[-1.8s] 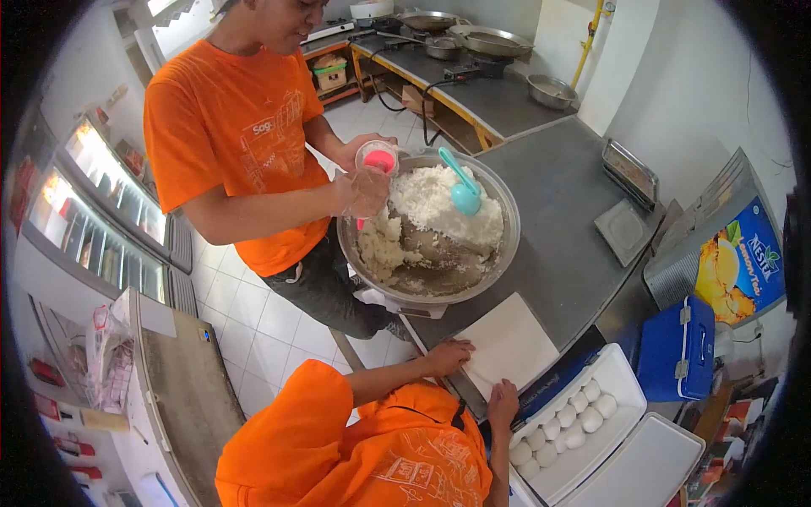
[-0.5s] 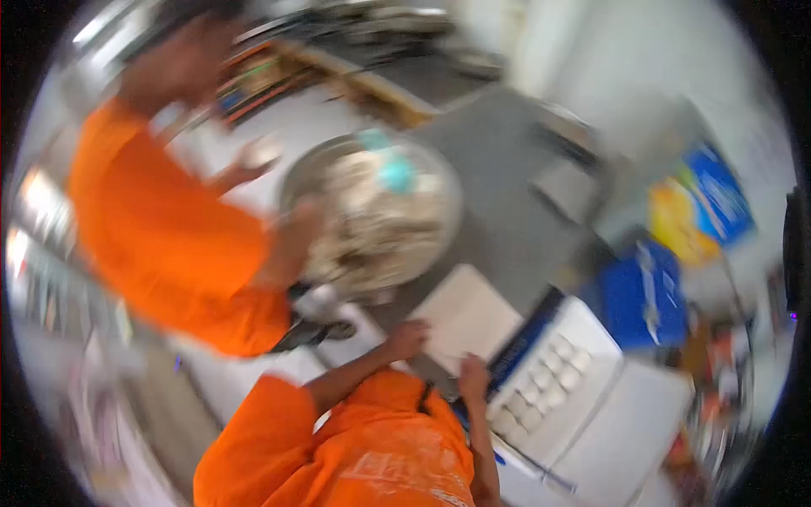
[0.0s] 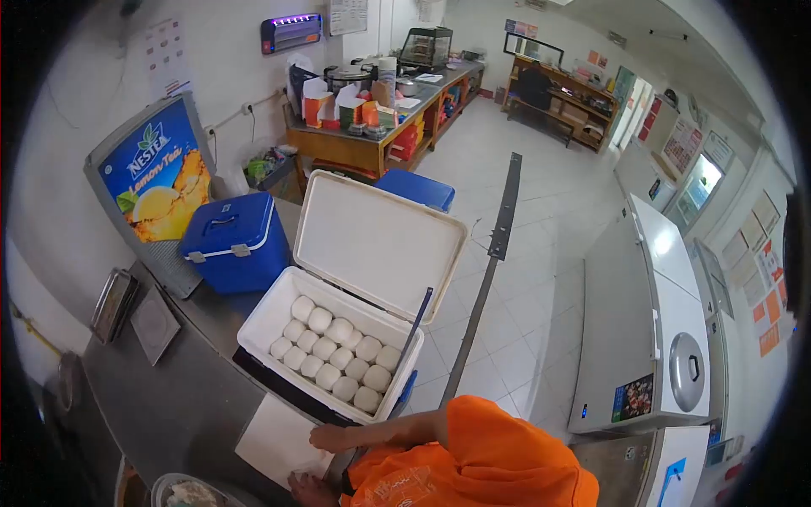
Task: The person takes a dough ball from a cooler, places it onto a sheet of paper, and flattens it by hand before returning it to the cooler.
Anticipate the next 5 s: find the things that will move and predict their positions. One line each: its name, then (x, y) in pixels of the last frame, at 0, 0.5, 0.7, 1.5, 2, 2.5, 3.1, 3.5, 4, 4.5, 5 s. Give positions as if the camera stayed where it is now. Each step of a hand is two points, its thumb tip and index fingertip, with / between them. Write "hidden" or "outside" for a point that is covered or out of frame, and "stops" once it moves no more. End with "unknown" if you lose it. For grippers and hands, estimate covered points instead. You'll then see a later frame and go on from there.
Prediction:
white paper sheet: (284, 441) (284, 441) (284, 441) (284, 441) (284, 441) (284, 441) (284, 441) (284, 441) (302, 461) stops
left hand: (315, 473)/(305, 470) (310, 481)/(311, 482) (311, 480)/(310, 481) (316, 481)/(310, 479) (315, 483)/(299, 479) (315, 483)/(309, 482) (307, 486)/(292, 476) (301, 467)/(295, 451) (296, 481)/(283, 480) (320, 471)/(295, 461) (316, 471)/(300, 464)
right hand: (327, 445)/(323, 443) (324, 448)/(318, 444) (326, 448)/(318, 443) (325, 449)/(321, 448) (324, 454)/(322, 453) (326, 453)/(322, 451) (327, 447)/(322, 448) (329, 452)/(324, 453) (305, 431)/(313, 424) (276, 419)/(265, 411) (301, 461)/(288, 460)

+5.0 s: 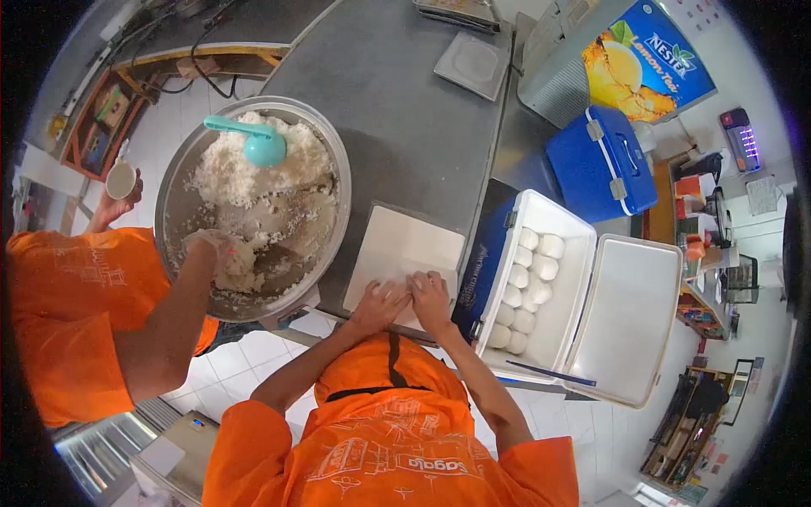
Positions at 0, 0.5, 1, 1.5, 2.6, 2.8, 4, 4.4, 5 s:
white dough ball: (422, 278) (421, 275) (426, 286) (425, 295) (557, 317) (557, 314) (541, 306) stops
left hand: (400, 307)/(405, 289) (396, 263)/(394, 252) (388, 282)/(393, 266) (398, 281)/(408, 270) (538, 297)/(522, 285) (544, 289)/(528, 278) (555, 288)/(548, 266) (368, 343)/(372, 329) (375, 320)/(379, 310)
right hand: (414, 294)/(410, 279) (434, 270)/(438, 263) (428, 290)/(427, 277) (424, 287)/(421, 277) (557, 318)/(545, 314) (545, 310)/(537, 314) (540, 307)/(536, 306) (525, 328)/(527, 320) (417, 325)/(419, 317)

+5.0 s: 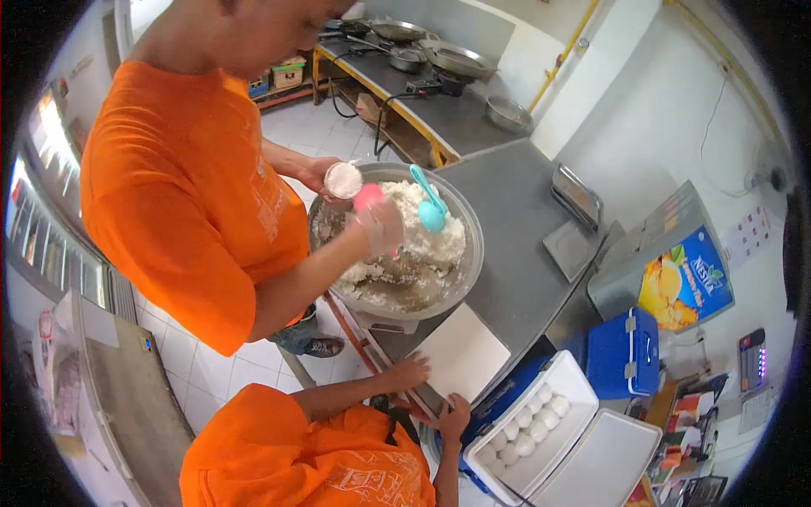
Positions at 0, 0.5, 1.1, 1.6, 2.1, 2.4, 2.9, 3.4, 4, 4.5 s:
white paper sheet: (461, 354) (461, 354) (461, 354) (461, 354) (455, 359) (447, 361) (444, 369) (440, 368) (447, 364) (451, 360)
left hand: (418, 380)/(425, 375) (422, 379)/(425, 375) (468, 364)/(489, 363) (435, 376)/(434, 372) (442, 375)/(447, 368) (438, 362)/(440, 357) (440, 387)/(458, 363) (454, 387)/(469, 359) (456, 380)/(469, 358) (450, 363)/(462, 346)
right hand: (445, 402)/(451, 396) (447, 400)/(453, 394) (453, 405)/(454, 401) (458, 398)/(460, 397) (466, 390)/(464, 389) (476, 385)/(476, 384) (495, 380)/(495, 384) (484, 376)/(485, 378) (472, 355)/(472, 350) (464, 376)/(472, 367)

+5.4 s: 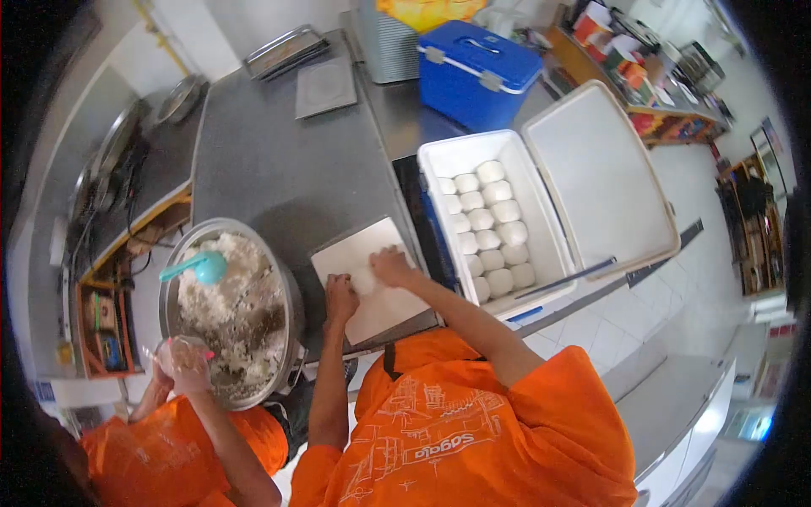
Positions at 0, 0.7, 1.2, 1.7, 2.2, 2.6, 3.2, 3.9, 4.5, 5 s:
white dough ball: (364, 279) (458, 284) (533, 259) (522, 252) stops
white paper sheet: (364, 279) (456, 283) hidden hidden hidden hidden hidden hidden hidden hidden
left hand: (352, 288)/(349, 271) (437, 285)/(444, 264) (527, 245)/(516, 240) (513, 232)/(510, 239) (419, 335)/(410, 329) (396, 321)/(386, 311) (386, 328)/(382, 319) (381, 322)/(379, 318) stops
right hand: (376, 267)/(378, 259) (447, 286)/(442, 281) (533, 252)/(528, 252) (528, 247)/(523, 257) (530, 274)/(523, 272) (575, 499)/(567, 474) (564, 492)/(568, 478) (413, 313)/(415, 310) (407, 307)/(410, 306) (405, 302)/(406, 301)

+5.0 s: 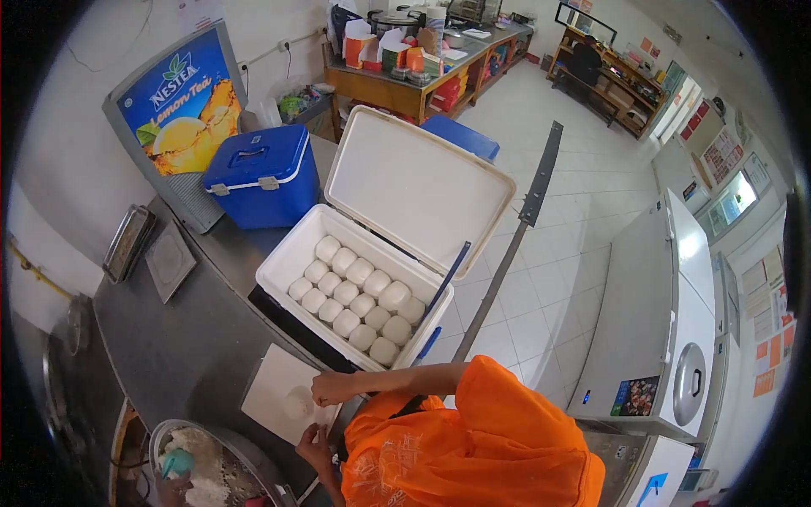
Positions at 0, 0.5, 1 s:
left hand: (322, 427)/(316, 426) (315, 424)/(307, 423) (284, 432)/(276, 428)
right hand: (324, 404)/(326, 403) (320, 404)/(321, 402) (309, 381)/(314, 381)

